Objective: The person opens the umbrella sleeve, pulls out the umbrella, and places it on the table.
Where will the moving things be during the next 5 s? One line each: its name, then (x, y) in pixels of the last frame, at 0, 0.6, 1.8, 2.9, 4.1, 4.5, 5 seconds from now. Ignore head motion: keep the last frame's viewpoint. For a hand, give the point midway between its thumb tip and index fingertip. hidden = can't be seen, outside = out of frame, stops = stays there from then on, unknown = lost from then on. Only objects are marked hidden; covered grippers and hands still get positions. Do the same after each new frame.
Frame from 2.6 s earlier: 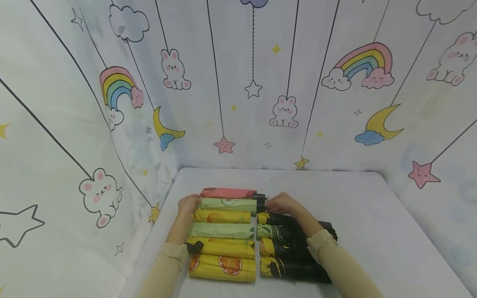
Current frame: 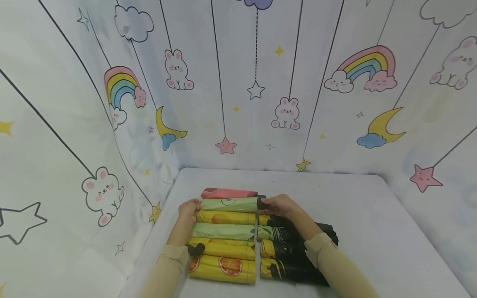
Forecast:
black and green folded umbrella: (262, 204) (263, 203) (266, 202) (270, 202) (274, 202) stops
right hand: (263, 203) (267, 204) (276, 201) (281, 201) (292, 201) (295, 202) (298, 202)

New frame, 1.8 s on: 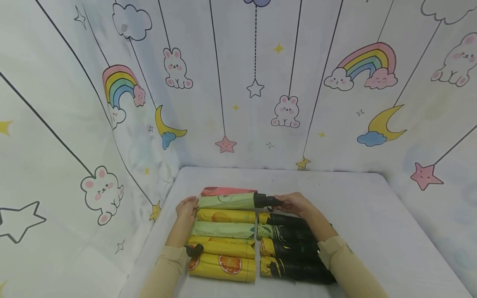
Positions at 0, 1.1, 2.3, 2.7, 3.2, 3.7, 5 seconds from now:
black and green folded umbrella: (266, 200) (269, 201) (274, 201) (276, 201) (277, 202) (281, 202) (288, 205)
right hand: (276, 200) (281, 199) (292, 200) (295, 201) (297, 200) (303, 201) (315, 204)

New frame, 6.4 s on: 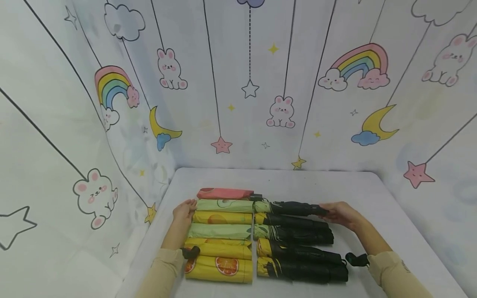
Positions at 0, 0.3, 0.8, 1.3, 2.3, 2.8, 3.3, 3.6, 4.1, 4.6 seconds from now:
black and green folded umbrella: (289, 208) (290, 209) (287, 210) (274, 206) stops
left hand: (193, 203) (194, 203) (194, 201) (192, 197) (195, 191) (198, 188) (200, 189) stops
right hand: (320, 209) (322, 210) (323, 211) (319, 208) (278, 194) (266, 195) (261, 198) (261, 199) (261, 196) (257, 187)

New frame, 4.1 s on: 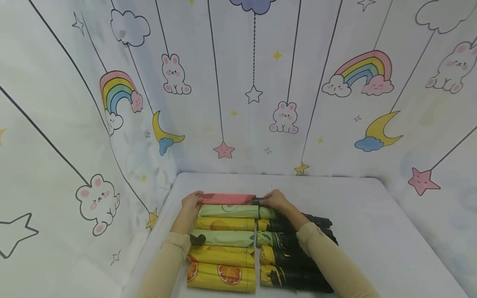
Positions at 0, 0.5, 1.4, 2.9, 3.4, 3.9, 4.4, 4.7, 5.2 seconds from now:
black and pink folded umbrella: (258, 200) (256, 194) (256, 194) (261, 194) (262, 194) (263, 194) stops
right hand: (263, 201) (260, 192) (261, 191) (271, 189) (273, 189) (275, 189) (279, 189) (280, 189) (283, 189)

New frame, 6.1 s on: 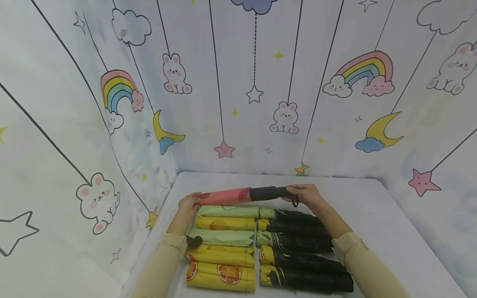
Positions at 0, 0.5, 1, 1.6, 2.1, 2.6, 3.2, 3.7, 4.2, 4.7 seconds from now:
black and pink folded umbrella: (270, 193) (273, 193) (276, 194) (279, 194) (283, 194) (287, 195) (291, 197) (293, 202) stops
right hand: (289, 188) (294, 188) (299, 190) (305, 190) (311, 191) (317, 192) (324, 195) (325, 198) stops

